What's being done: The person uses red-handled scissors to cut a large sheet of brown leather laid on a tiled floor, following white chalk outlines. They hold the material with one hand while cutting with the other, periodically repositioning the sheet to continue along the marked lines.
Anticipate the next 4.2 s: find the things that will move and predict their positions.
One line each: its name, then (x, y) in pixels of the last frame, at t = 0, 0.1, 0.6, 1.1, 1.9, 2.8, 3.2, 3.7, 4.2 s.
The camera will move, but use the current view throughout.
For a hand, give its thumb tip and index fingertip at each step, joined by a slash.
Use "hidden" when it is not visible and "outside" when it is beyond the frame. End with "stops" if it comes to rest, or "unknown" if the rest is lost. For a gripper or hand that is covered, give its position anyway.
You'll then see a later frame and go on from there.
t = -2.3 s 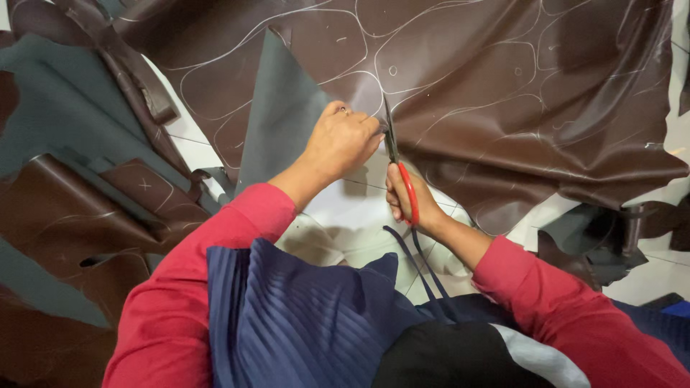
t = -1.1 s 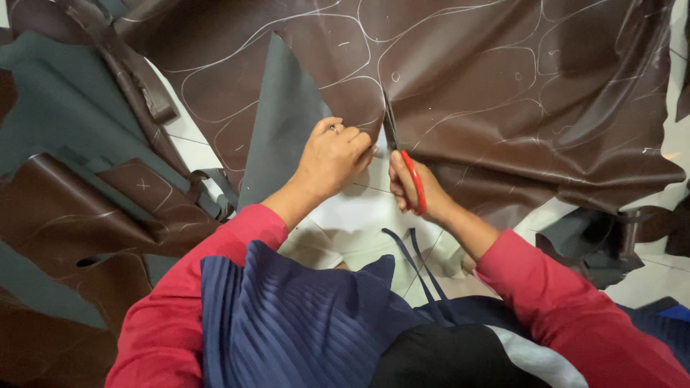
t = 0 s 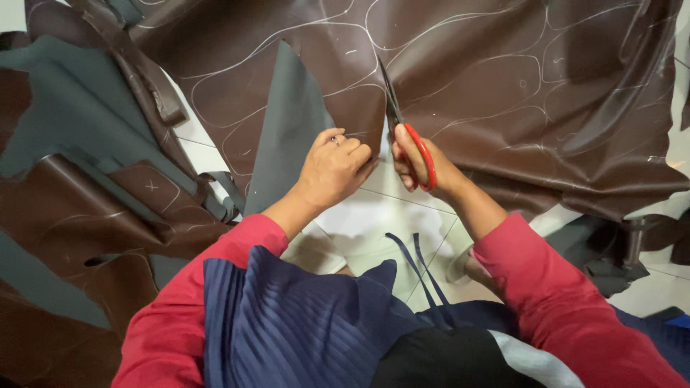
red-handled scissors: (402, 125) (407, 128) (418, 111) (430, 106) (419, 77) (414, 49) (409, 42) (409, 19) (408, 12)
large chalk-marked brown leather sheet: (447, 88) (453, 91) (465, 91) (477, 89) (474, 84) (466, 70) (462, 65) (463, 33) (464, 26)
left hand: (374, 162)/(362, 161) (379, 162)/(365, 164) (388, 169)/(378, 168) (399, 169)/(386, 170) (395, 175)/(383, 176) (387, 176)/(376, 177) (380, 172)/(370, 173) (377, 169)/(366, 168) (383, 174)/(372, 174)
right hand: (400, 127)/(400, 159) (405, 129)/(403, 159) (415, 111)/(416, 148) (428, 106)/(427, 142) (419, 77)/(411, 114) (413, 49)/(403, 93) (411, 41)/(404, 85) (407, 16)/(402, 64) (408, 11)/(405, 61)

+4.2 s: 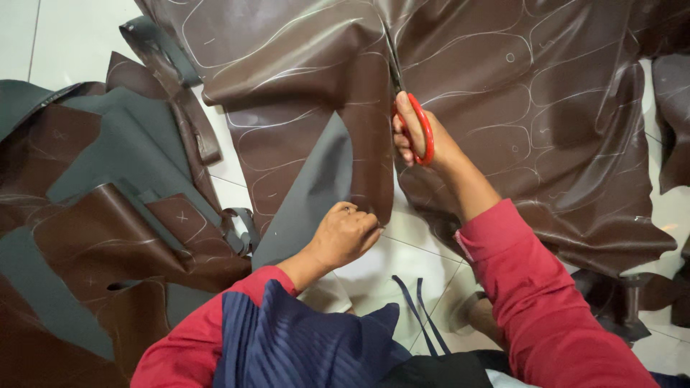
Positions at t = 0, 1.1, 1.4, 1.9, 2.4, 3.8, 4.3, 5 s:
red-handled scissors: (403, 93) (400, 81) (398, 82) (395, 85) (394, 85) (381, 20) (380, 20) outside
large chalk-marked brown leather sheet: (453, 105) (451, 100) (450, 99) (447, 102) (446, 101) (453, 65) (453, 64) (457, 47)
left hand: (381, 231)/(370, 231) (386, 247)/(376, 244) (384, 247)/(373, 245) (380, 250)/(370, 246) (377, 250)/(368, 247) (381, 244)/(373, 241) (380, 247)/(374, 243) (381, 253)/(372, 249)
right hand: (403, 92)/(402, 132) (395, 81)/(397, 118) (394, 81)/(401, 118) (389, 84)/(397, 122) (386, 85)/(396, 123) (372, 10)/(382, 66) (370, 9)/(382, 64) outside/(371, 35)

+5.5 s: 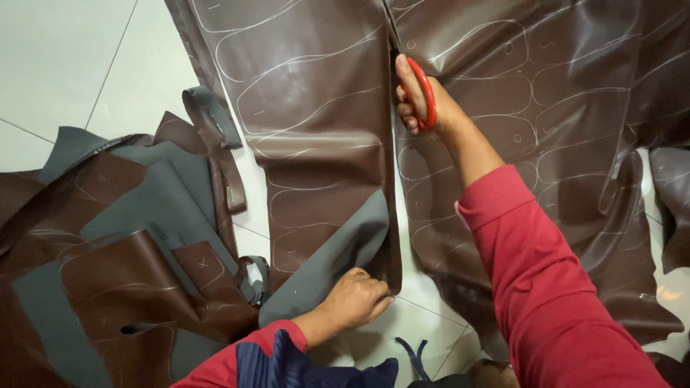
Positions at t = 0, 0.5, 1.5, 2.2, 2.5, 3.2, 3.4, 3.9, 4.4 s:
red-handled scissors: (404, 56) (404, 51) (443, 224) (597, 239) (584, 241) (586, 160) (534, 253) (481, 282) (476, 237)
large chalk-marked brown leather sheet: (469, 106) (471, 97) (467, 141) (500, 194) (497, 201) (503, 173) (478, 179) (485, 178) (483, 178)
left hand: (391, 300)/(382, 298) (390, 303)/(382, 298) (334, 247)/(327, 245) (434, 248)/(431, 204) (443, 232)/(416, 186) (448, 172)/(455, 144) (468, 265)/(473, 246) (463, 245)/(460, 239) (468, 258)/(467, 251)
right hand: (398, 48)/(405, 96) (390, 41)/(401, 88) (429, 233)/(444, 240) (585, 248)/(609, 247) (579, 249)/(604, 223) (564, 171)/(585, 171) (524, 256)/(515, 258) (485, 286)/(463, 301) (477, 239)/(465, 266)

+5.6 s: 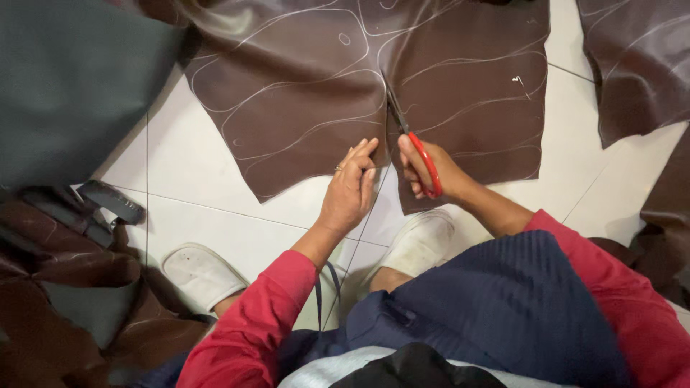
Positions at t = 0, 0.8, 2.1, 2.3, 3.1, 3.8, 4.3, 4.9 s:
red-handled scissors: (408, 133) (402, 116) (391, 86) (390, 85) (387, 89) (404, 151) (460, 159) (518, 248)
large chalk-marked brown leather sheet: (377, 70) (364, 64) (357, 64) (358, 64) (357, 67) (370, 66) (388, 48) (405, 87)
left hand: (373, 170)/(371, 166) (372, 175)/(368, 169) (378, 186)/(374, 180) (378, 187)/(373, 181) (374, 190)/(370, 184) (353, 170)/(346, 163) (340, 147)/(331, 98) (399, 207)/(400, 174)
right hand: (402, 138)/(406, 165) (397, 119)/(401, 149) (387, 91)/(393, 121) (384, 92)/(393, 120) (383, 94)/(390, 124) (397, 159)/(408, 181) (456, 173)/(478, 134) (503, 257)/(524, 242)

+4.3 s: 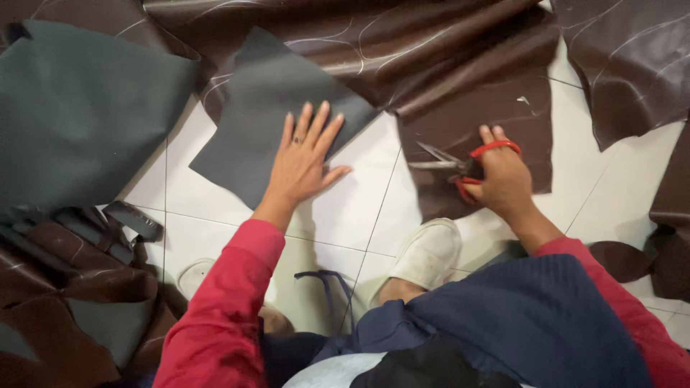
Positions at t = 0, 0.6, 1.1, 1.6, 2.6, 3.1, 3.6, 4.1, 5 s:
red-handled scissors: (466, 167) (532, 255) (464, 237) (445, 208) (447, 208) (450, 207) (456, 205) (456, 202) (446, 184)
large chalk-marked brown leather sheet: (388, 65) (407, 100) (416, 122) (415, 124) (413, 122) (411, 122) (411, 122) (410, 120) (412, 116)
left hand: (347, 159)/(336, 113) (407, 216)/(407, 183) (423, 202)/(415, 186) (426, 207)/(424, 183) (428, 209)/(428, 177) (427, 208)/(427, 177) (423, 208)/(423, 177) (428, 197)/(424, 168) (429, 204)/(425, 172)
right hand: (463, 181)/(482, 141) (518, 265)/(538, 248) (460, 249)/(455, 264) (442, 220)/(447, 236) (443, 217)/(448, 233) (444, 214)/(450, 232) (449, 211)/(461, 231) (449, 207)/(460, 228) (441, 188)/(449, 212)

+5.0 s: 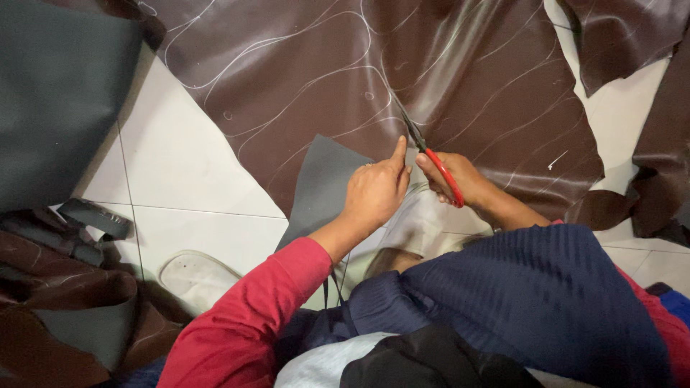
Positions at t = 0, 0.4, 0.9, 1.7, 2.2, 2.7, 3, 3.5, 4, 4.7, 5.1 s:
red-handled scissors: (425, 150) (414, 126) (401, 106) (392, 84) (394, 77) (398, 72) (383, 54) (379, 48) (375, 37) (370, 24) outside
large chalk-marked brown leather sheet: (383, 78) (382, 77) (373, 61) (363, 60) (361, 60) (356, 57) (353, 54) (353, 55) (353, 51) (353, 50) (346, 45)
left hand: (408, 172)/(402, 138) (408, 174)/(402, 141) (404, 175)/(400, 140) (393, 181)/(395, 147) (388, 181)/(389, 147) (385, 182)/(387, 149) (389, 184)/(390, 150) (391, 185)/(390, 151) (393, 186)/(392, 154) (391, 188)/(389, 156) (392, 193)/(391, 160)
right hand: (420, 155)/(429, 179) (410, 135)/(413, 159) (395, 114)/(403, 143) (387, 87)/(390, 121) (389, 79)/(397, 116) (393, 79)/(408, 111) (380, 61)/(394, 95) (374, 53)/(390, 91) (370, 42)/(383, 81) (364, 31)/(382, 72) outside/(369, 43)

